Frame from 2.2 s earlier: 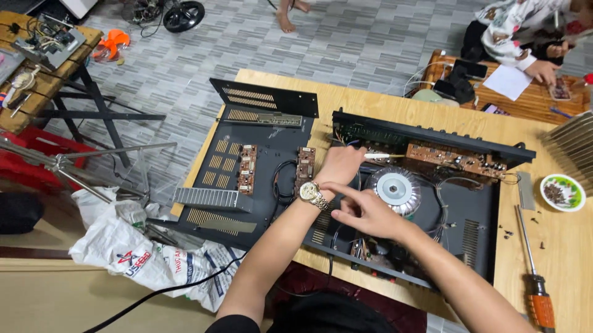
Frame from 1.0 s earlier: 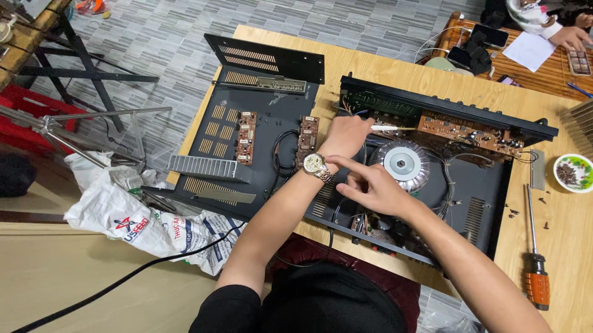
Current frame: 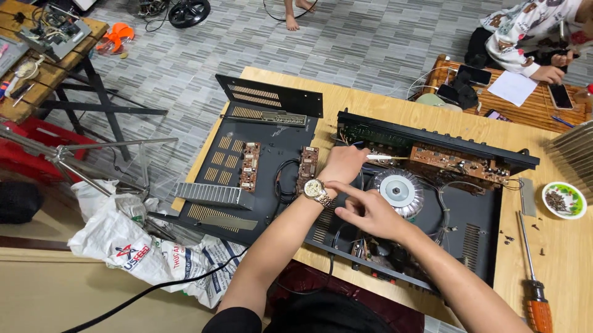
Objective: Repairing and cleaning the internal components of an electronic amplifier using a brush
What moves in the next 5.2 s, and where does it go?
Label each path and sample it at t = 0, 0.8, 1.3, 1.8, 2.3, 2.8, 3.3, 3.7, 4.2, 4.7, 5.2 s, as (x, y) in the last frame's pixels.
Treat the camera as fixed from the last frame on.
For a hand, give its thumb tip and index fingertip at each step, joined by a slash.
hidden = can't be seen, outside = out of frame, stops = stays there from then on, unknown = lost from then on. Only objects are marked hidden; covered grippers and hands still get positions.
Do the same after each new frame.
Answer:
small white-handled paintbrush: (386, 157) (411, 172) (506, 219) (472, 185) (455, 179) (470, 177) (466, 173) (466, 172) (469, 171) (478, 175) (468, 173)
left hand: (366, 158)/(361, 159) (388, 194)/(377, 193) (434, 179)/(434, 175) (438, 188)/(441, 172) (434, 200)/(442, 178) (433, 201)/(438, 176) (431, 202)/(435, 181) stops
right hand: (337, 209)/(326, 183) (408, 181)/(384, 189) (499, 226)/(499, 220) (462, 193)/(459, 177) (443, 188)/(446, 184) (448, 180)/(448, 183) (447, 177)/(447, 184) (447, 177)/(449, 184) (453, 177)/(451, 181) (458, 182)/(450, 182) (442, 175)/(445, 182)

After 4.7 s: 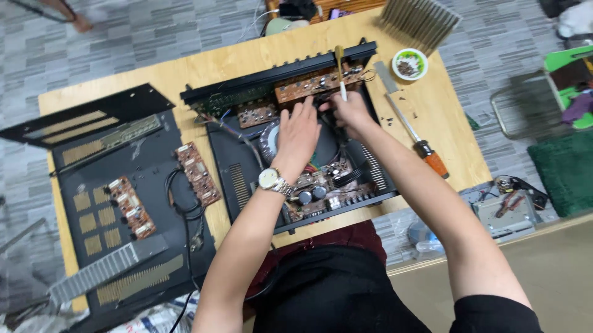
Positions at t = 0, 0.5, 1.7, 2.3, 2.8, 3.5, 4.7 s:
right hand: (331, 97)/(326, 101) (317, 98)/(324, 102) (323, 99)/(321, 106) (321, 100)/(318, 109) stops

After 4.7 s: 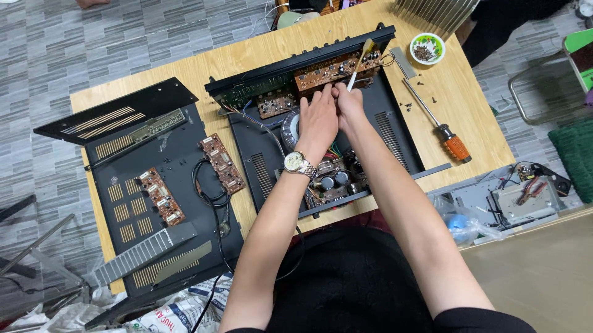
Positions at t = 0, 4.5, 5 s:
left hand: (332, 115)/(330, 96) (320, 110)/(319, 105) (315, 110)/(314, 105)

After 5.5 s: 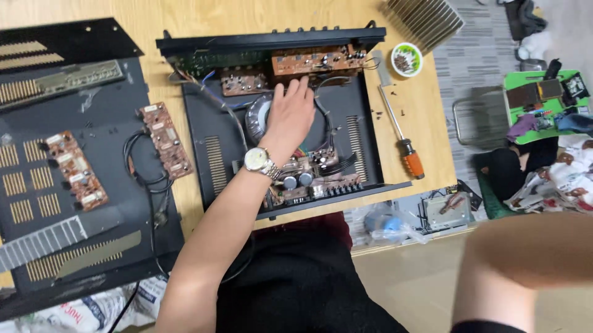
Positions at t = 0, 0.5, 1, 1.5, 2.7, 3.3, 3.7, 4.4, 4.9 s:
small white-handled paintbrush: hidden (370, 98) (352, 78) (347, 77) (358, 81) (359, 103) (344, 88) (367, 131) (349, 133)
right hand: outside (380, 115)/(383, 111) (366, 88)/(366, 91) (357, 87)/(357, 97) (368, 82)/(370, 100) (378, 110)/(375, 105) (360, 94)/(361, 93) (368, 146)/(379, 143) (350, 146)/(366, 147)

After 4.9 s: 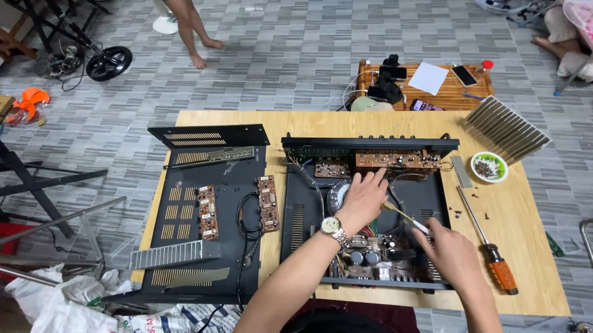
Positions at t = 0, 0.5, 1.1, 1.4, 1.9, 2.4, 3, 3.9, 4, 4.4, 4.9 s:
small white-handled paintbrush: (413, 221) (411, 221) (411, 221) (410, 221) (411, 222) (410, 221) (410, 219) (430, 177) (420, 173) (420, 178) (415, 172)
right hand: (414, 233)/(431, 237) (412, 237)/(431, 243) (414, 237)/(427, 241) (414, 238)/(427, 243) (416, 238)/(428, 245) (415, 238)/(428, 243) (417, 237)/(421, 233) (444, 192)/(438, 184) (436, 190)/(429, 180) (441, 196)/(432, 184) (428, 187)/(423, 179)

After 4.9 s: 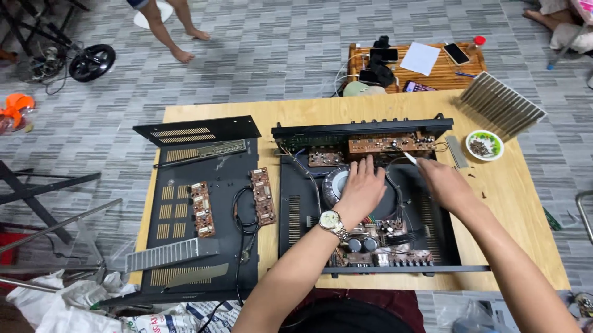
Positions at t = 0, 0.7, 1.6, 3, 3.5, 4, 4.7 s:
small white-handled paintbrush: (408, 155) (419, 161) (422, 163) (295, 240) (317, 208) (336, 182) (410, 205)
left hand: (384, 188)/(379, 169) (386, 190)/(383, 170) (385, 189)/(382, 171) (238, 271)/(215, 282) unknown
right hand: (421, 170)/(416, 162) (433, 179)/(425, 169) (431, 185)/(430, 181) (328, 219)/(331, 214) unknown

